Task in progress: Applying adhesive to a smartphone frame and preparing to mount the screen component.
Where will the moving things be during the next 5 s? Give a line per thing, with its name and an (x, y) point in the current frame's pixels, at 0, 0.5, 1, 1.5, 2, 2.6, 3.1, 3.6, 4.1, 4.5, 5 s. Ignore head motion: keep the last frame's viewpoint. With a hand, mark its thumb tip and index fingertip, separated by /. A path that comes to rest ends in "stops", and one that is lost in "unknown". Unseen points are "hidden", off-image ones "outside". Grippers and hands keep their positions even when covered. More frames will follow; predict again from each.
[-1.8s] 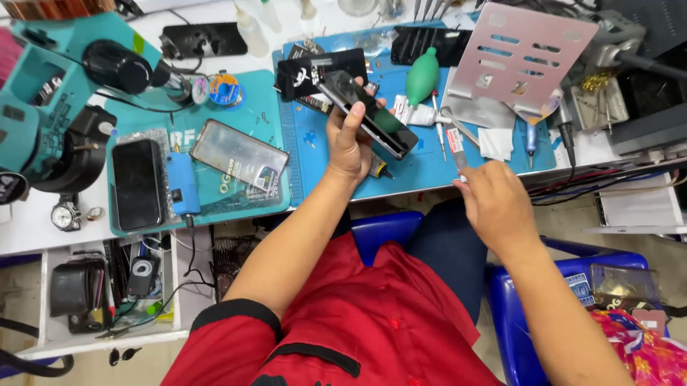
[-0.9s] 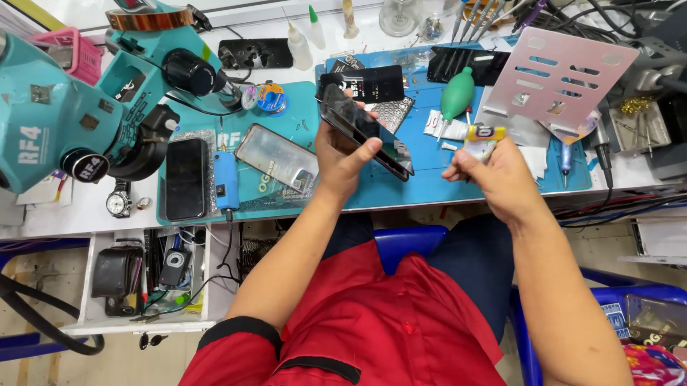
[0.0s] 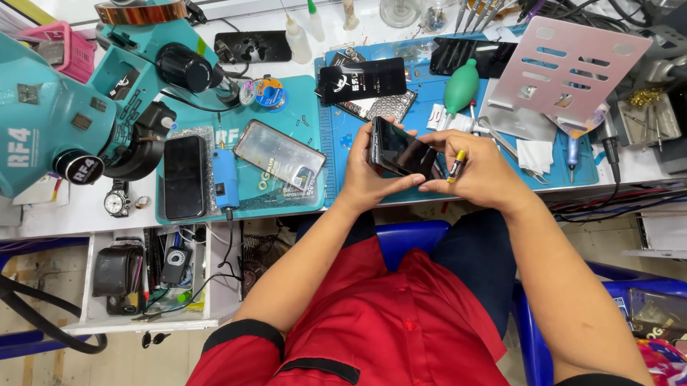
black smartphone with loose screen: (404, 150) (402, 145) (424, 147) (421, 148) (416, 145) (413, 147) (391, 125) (391, 117) (397, 69) (400, 66) (398, 93)
yellow adhesive tube: (456, 166) (455, 170) (459, 174) (456, 171) (455, 166) (462, 153) (573, 124) (563, 146) (572, 146) (575, 147) (576, 151)
left hand: (421, 179)/(390, 120) (428, 179)/(404, 117) (440, 185)/(426, 116) (443, 186)/(427, 115) (437, 181)/(420, 111) (435, 168)/(411, 105) (382, 123)/(368, 91) (384, 122)/(354, 87) (357, 67)/(375, 76) (358, 63)/(378, 73) (369, 88)/(371, 70)
right hand: (424, 186)/(455, 172) (415, 192)/(446, 177) (422, 196)/(452, 179) (422, 197)/(453, 175) (423, 197)/(452, 172) (430, 188)/(458, 165) (621, 83)/(568, 95) (580, 140)/(548, 126) (587, 137)/(554, 126) (588, 138)/(563, 128) (584, 142)/(561, 136)

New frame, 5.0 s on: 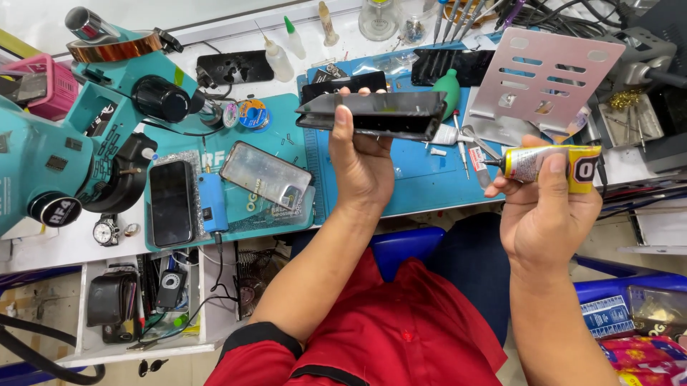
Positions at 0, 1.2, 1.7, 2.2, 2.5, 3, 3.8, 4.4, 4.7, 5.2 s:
black smartphone with loose screen: (371, 115) (359, 72) (346, 43) (347, 51) (345, 73) (385, 144) (380, 146) (371, 125) (358, 83) (352, 83)
yellow adhesive tube: (549, 166) (517, 96) (511, 56) (513, 54) (505, 75) (490, 217) (529, 174) (534, 162) (526, 156) (524, 155)
left hand: (341, 113)/(344, 93) (347, 74)/(315, 66) (352, 59)/(287, 30) (364, 78)/(285, 31) (358, 96)/(286, 59) (350, 142)/(368, 105) (391, 164)/(341, 115) (364, 127)/(328, 107) (312, 86)/(334, 90) (309, 86)/(334, 91)
right hand: (555, 157)/(534, 150) (536, 90)/(493, 75) (533, 45)/(489, 36) (535, 43)/(491, 36) (524, 67)/(480, 58) (504, 212)/(469, 200) (535, 161)/(514, 159) (542, 151)/(512, 153) (530, 145)/(507, 153) (530, 144)/(501, 154)

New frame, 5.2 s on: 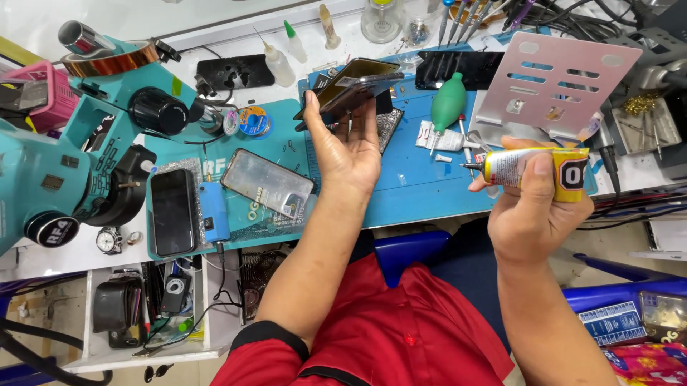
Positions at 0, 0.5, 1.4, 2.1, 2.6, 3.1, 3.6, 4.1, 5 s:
black smartphone with loose screen: (352, 91) (372, 143) (377, 150) (378, 149) (378, 149) (378, 148) (381, 146) (378, 138) (376, 140)
yellow adhesive tube: (532, 169) (541, 166) (526, 158) (522, 158) (523, 158) (521, 156) (523, 156) (506, 148) (508, 149)
left hand: (307, 95)/(334, 98) (370, 168)/(317, 114) (386, 179)/(323, 124) (389, 179)/(325, 123) (388, 178)/(325, 123) (388, 176)/(327, 121) (388, 172)/(329, 117) (383, 156)/(332, 114) (398, 154)/(331, 116)
right hand: (539, 159)/(508, 167) (549, 153)/(518, 146) (535, 145)/(507, 132) (532, 145)/(505, 132) (532, 146)/(506, 133) (532, 142)/(506, 131) (531, 145)/(505, 134) (515, 137)/(493, 128) (518, 140)/(494, 134)

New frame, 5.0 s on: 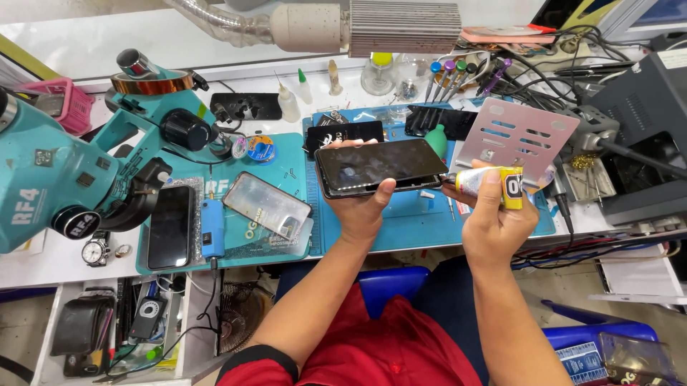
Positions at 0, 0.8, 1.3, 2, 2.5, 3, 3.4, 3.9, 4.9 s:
yellow adhesive tube: (487, 183) (499, 176) (491, 173) (491, 178) (495, 182) stops
left hand: (399, 180)/(343, 145) (398, 176)/(344, 142) (398, 177)/(343, 140) (402, 181)/(347, 143) (404, 183)/(345, 142) (408, 186)/(347, 145) (408, 185)/(346, 143) (412, 187)/(350, 144) (415, 189)/(352, 146)
right hand: (496, 176)/(476, 171) (505, 164)/(484, 163) (496, 161)/(474, 164) (493, 165)/(472, 169) (501, 170)/(487, 171) (507, 168)/(488, 182) (507, 165)/(487, 184) (513, 164)/(492, 192) (507, 163)/(487, 200)

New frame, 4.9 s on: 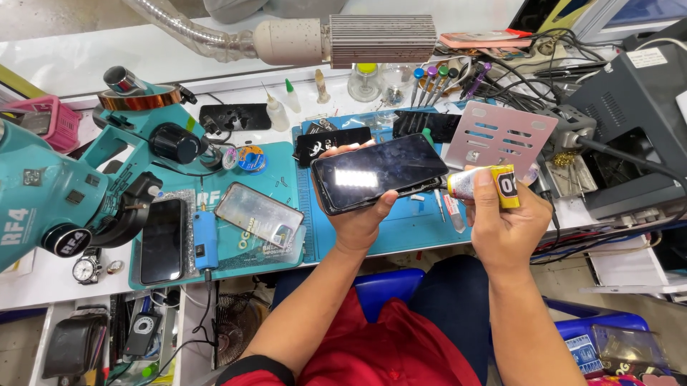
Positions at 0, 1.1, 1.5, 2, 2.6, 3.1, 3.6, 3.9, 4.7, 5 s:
yellow adhesive tube: (481, 184) (477, 186) (473, 187) (473, 187) (470, 186) (469, 187) (468, 188) (467, 189) (462, 191) (461, 191)
right hand: (488, 163)/(472, 200) (487, 167)/(469, 200) (480, 170)/(464, 200) (481, 169)/(464, 198) (480, 166)/(462, 195) (479, 167)/(462, 199) (473, 167)/(457, 202) (471, 167)/(456, 207) (467, 171)/(452, 204) (467, 171)/(453, 205)

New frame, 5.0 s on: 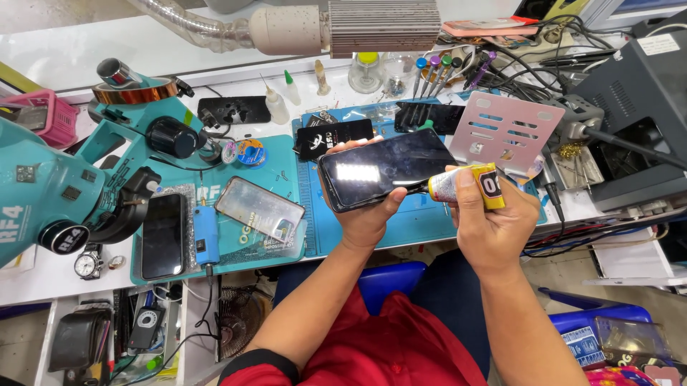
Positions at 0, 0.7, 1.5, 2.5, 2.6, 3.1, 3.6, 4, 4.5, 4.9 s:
yellow adhesive tube: (464, 186) (458, 186) (463, 190) (473, 191) (470, 190) (464, 192) (466, 196) (468, 199) (531, 216) (489, 211)
left hand: (410, 188)/(347, 146) (410, 188)/(349, 148) (407, 186)/(349, 146) (402, 183)/(373, 139) (403, 181)/(374, 136) (404, 173)/(378, 134) (395, 155)/(382, 132) (384, 164)/(378, 134) (370, 192)/(338, 140) (379, 195)/(342, 142)
right hand: (470, 165)/(455, 200) (463, 170)/(449, 203) (465, 170)/(448, 193) (432, 221)/(452, 197) (431, 218)/(450, 196) (424, 222)/(440, 202) (426, 225)/(440, 210) (429, 228)/(446, 209) (536, 203)/(508, 202) (494, 193)/(469, 188)

